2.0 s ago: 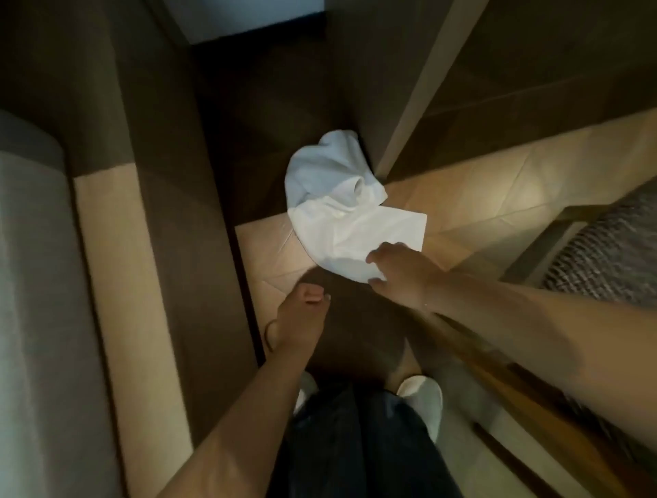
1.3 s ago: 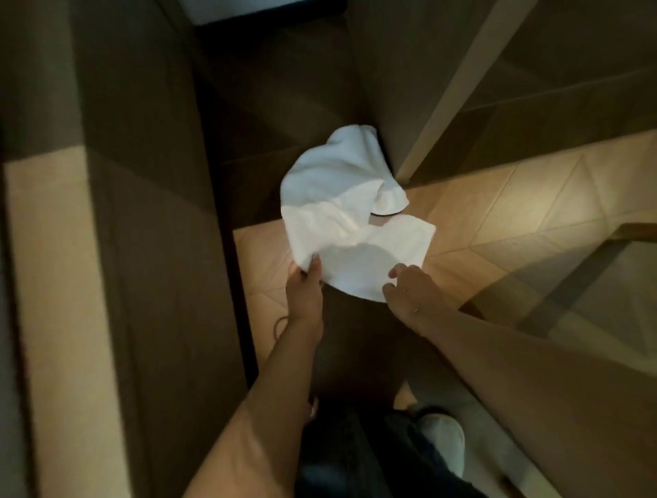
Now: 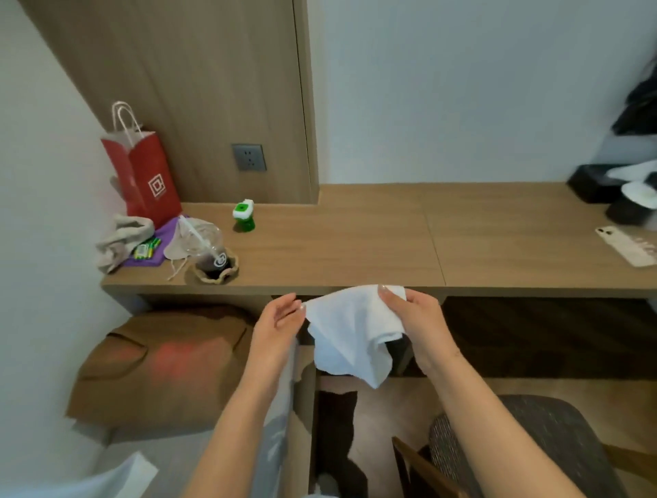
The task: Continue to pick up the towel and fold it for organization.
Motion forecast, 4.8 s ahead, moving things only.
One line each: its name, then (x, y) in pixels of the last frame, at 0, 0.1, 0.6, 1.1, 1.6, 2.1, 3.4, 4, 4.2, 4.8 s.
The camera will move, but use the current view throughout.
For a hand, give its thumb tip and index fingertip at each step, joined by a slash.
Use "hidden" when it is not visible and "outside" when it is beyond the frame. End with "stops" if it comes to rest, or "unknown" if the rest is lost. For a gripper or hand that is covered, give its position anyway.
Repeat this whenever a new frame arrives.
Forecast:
white towel: (355, 331) (353, 330) (345, 339) (357, 301) (428, 192) (493, 147) (449, 228) (460, 245) (464, 243) (479, 219)
left hand: (304, 306)/(297, 292) (333, 314)/(334, 298) (328, 280)/(333, 291) (324, 218)/(335, 223) (354, 83)/(360, 83) (425, 23)/(435, 20) (437, 220)/(431, 213) (440, 231)/(437, 222) (436, 224)/(426, 215) (432, 221)/(431, 216)
right hand: (378, 288)/(372, 296) (367, 282)/(360, 290) (352, 262)/(336, 278) (424, 250)/(413, 245) (554, 109)/(557, 100) (655, 2)/outside (450, 209)/(449, 205) (481, 241)/(493, 237) (473, 228)/(477, 218) (463, 209)/(459, 196)

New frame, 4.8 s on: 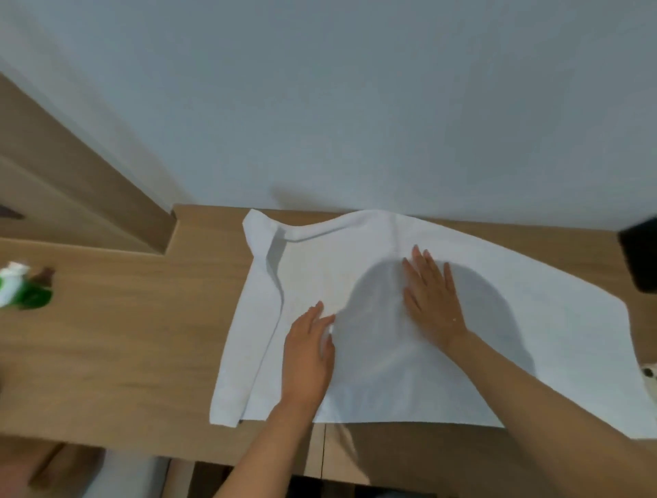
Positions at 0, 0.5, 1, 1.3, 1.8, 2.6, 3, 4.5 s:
white towel: (421, 329) (404, 330) (360, 339) (340, 355) (358, 351) (349, 345) (357, 349) (351, 369)
left hand: (330, 331)/(334, 313) (233, 393)/(234, 372) (155, 392)/(161, 383) (134, 411)/(127, 399) (330, 387)/(330, 354) (453, 389)/(449, 348) (447, 271)/(457, 255) (418, 318)/(410, 314)
right hand: (407, 288)/(407, 257) (316, 424)/(312, 374) (310, 419)/(306, 413) (277, 451)/(272, 446) (415, 411)/(406, 399) (565, 433)/(585, 419) (547, 325)/(553, 316) (520, 385)/(527, 378)

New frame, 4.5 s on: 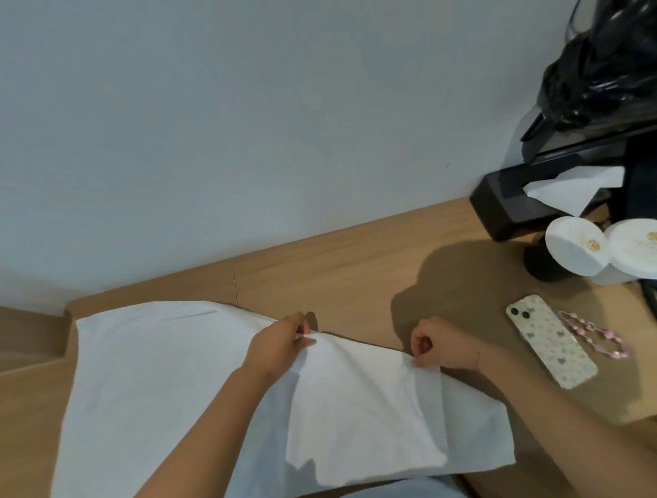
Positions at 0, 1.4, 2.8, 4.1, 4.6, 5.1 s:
white towel: (262, 406) (266, 350) (295, 327) (281, 350) stops
left hand: (312, 334)/(303, 333) (321, 309)/(306, 284) (370, 312)/(360, 282) (351, 395)/(340, 360) (170, 394)/(150, 371) (116, 378)/(93, 360)
right hand: (413, 363)/(417, 355) (385, 281)/(391, 252) (404, 228)/(414, 231) (422, 386)/(418, 342) (250, 400)/(241, 359) (252, 378)/(238, 346)

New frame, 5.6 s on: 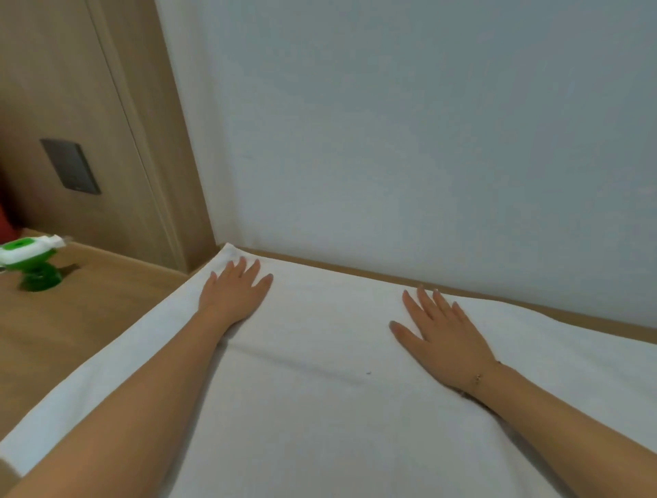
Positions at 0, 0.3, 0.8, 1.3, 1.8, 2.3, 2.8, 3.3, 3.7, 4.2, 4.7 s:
white towel: (441, 395) (441, 395) (403, 379) (414, 386) (440, 438) (456, 477) outside outside outside outside outside
left hand: (264, 276)/(256, 259) (256, 273)/(246, 258) (251, 273)/(256, 268) (215, 220)/(219, 239) (261, 304)/(239, 314) (174, 239)/(184, 250) (31, 346)/(20, 318) (40, 385)/(45, 388) (51, 382)/(43, 391) (41, 400)/(34, 393) (196, 458)/(213, 400)
right hand: (397, 323)/(407, 288) (417, 321)/(420, 298) (345, 286)/(366, 280) (354, 297)/(340, 301) (325, 421)/(335, 425) (371, 398)/(357, 366) outside outside outside outside outside

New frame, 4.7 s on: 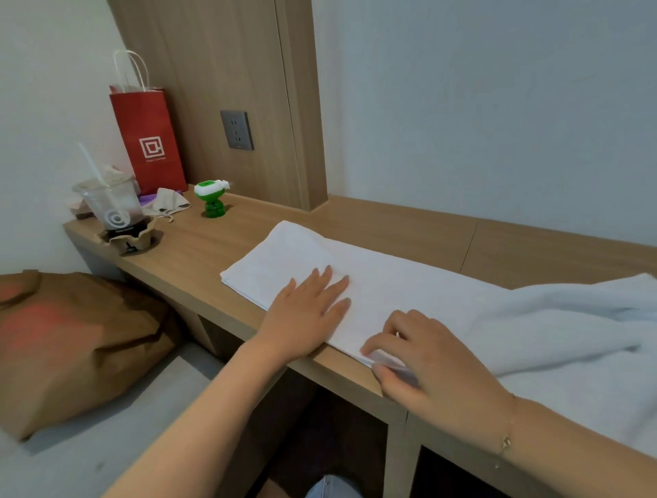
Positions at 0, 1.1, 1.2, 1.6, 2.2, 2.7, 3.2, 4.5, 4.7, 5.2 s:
white towel: (467, 323) (475, 317) (475, 318) (550, 326) (572, 339) (578, 346) (567, 347) (554, 324) (535, 320) (540, 327)
left hand: (345, 298)/(349, 273) (551, 254)/(529, 258) (551, 249)/(536, 259) outside outside outside outside (578, 379)/(553, 359) (550, 366)/(528, 355) (542, 374)/(519, 369)
right hand: (370, 364)/(357, 354) outside outside outside outside outside outside outside/(647, 370) outside outside

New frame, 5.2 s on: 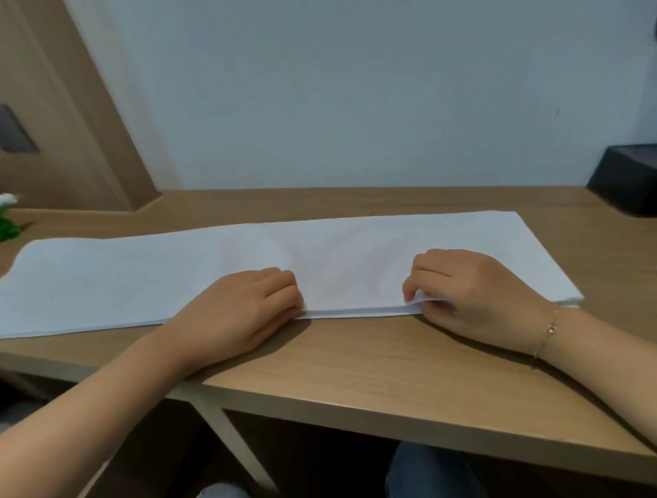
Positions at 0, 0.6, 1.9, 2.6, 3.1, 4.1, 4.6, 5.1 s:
white towel: (287, 267) (285, 267) (264, 273) (257, 276) (262, 272) (195, 270) (256, 273) (342, 270)
left hand: (301, 307)/(296, 310) (314, 298)/(315, 304) (199, 324)/(214, 312) (108, 316)/(115, 318) outside outside outside (284, 260)/(271, 285)
right hand: (424, 298)/(414, 299) (470, 281)/(457, 295) (232, 323)/(234, 306) (205, 305)/(218, 317) (119, 339)/(103, 298) (22, 288)/(39, 259) (163, 269)/(164, 263) (336, 242)/(332, 261)

